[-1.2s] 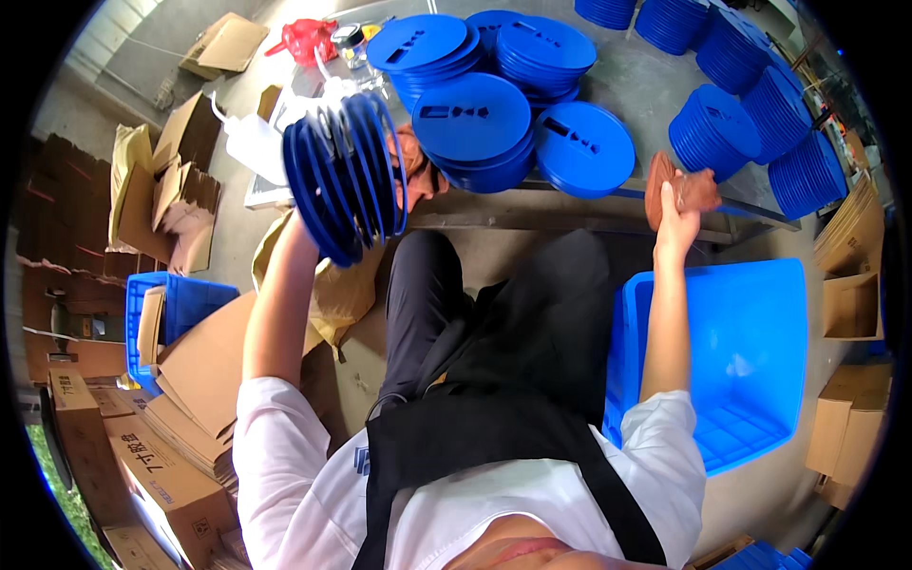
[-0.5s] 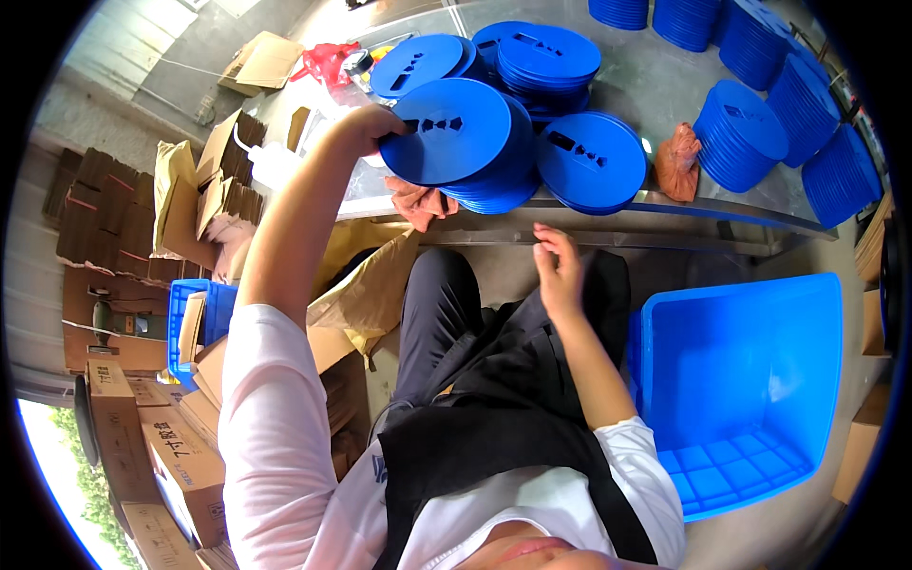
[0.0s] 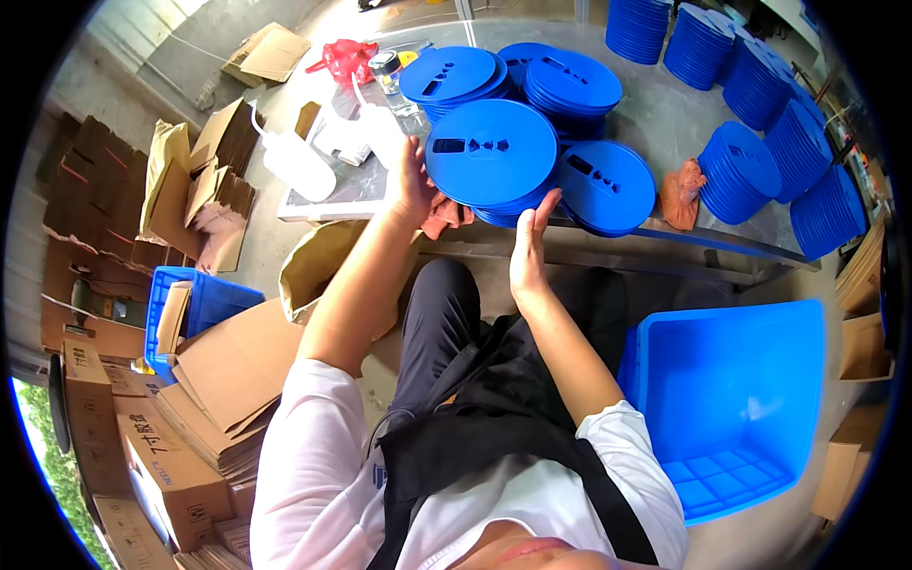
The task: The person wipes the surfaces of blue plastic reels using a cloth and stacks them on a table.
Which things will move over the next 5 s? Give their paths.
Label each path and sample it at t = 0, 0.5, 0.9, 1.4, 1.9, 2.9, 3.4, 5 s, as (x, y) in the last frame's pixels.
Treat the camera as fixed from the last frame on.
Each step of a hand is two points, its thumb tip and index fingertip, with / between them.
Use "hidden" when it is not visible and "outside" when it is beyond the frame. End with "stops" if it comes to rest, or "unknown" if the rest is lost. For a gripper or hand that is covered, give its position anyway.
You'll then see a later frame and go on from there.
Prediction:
small stack of blue plastic reels: (492, 152) (498, 142) (494, 137) (491, 178) (502, 186) (525, 139) (508, 139) (520, 140)
left hand: (405, 135)/(418, 137) (418, 135)/(443, 129) (414, 145)/(424, 127) (445, 184)/(402, 152) (425, 193)/(410, 164) (429, 144)/(436, 137) (417, 143)/(449, 140) (440, 109)/(476, 123)
right hand: (527, 210)/(552, 189) (545, 167)/(577, 151) (551, 152)/(576, 127) (558, 243)/(594, 190) (567, 254)/(597, 200) (606, 142)/(597, 126) (549, 236)/(544, 233) (592, 139)/(575, 142)

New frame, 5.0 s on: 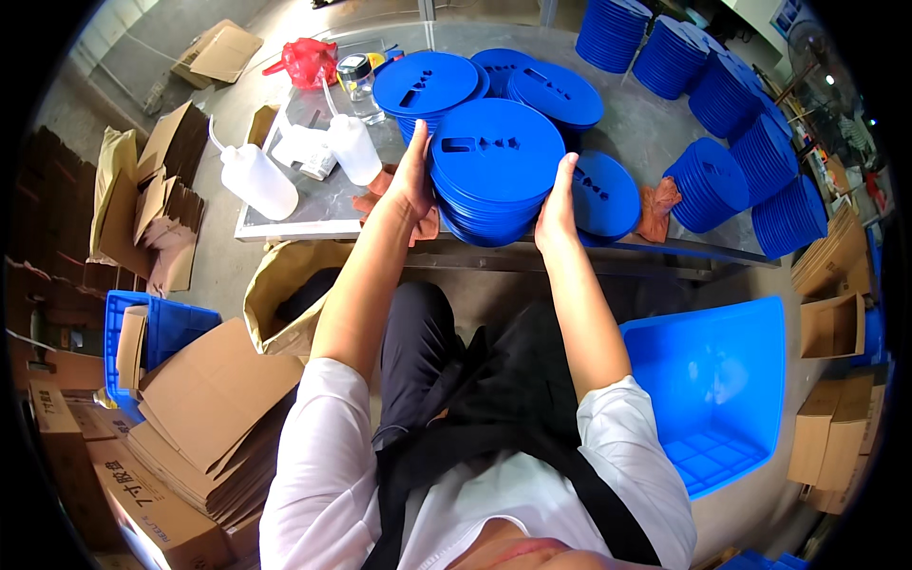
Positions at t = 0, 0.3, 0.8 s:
small stack of blue plastic reels: (497, 152) (493, 159) (531, 216)
left hand: (418, 120)/(450, 133) (417, 138)/(444, 146) (430, 214)/(461, 186)
right hand: (578, 157)/(552, 155) (572, 167)/(546, 161) (644, 260)/(612, 196)

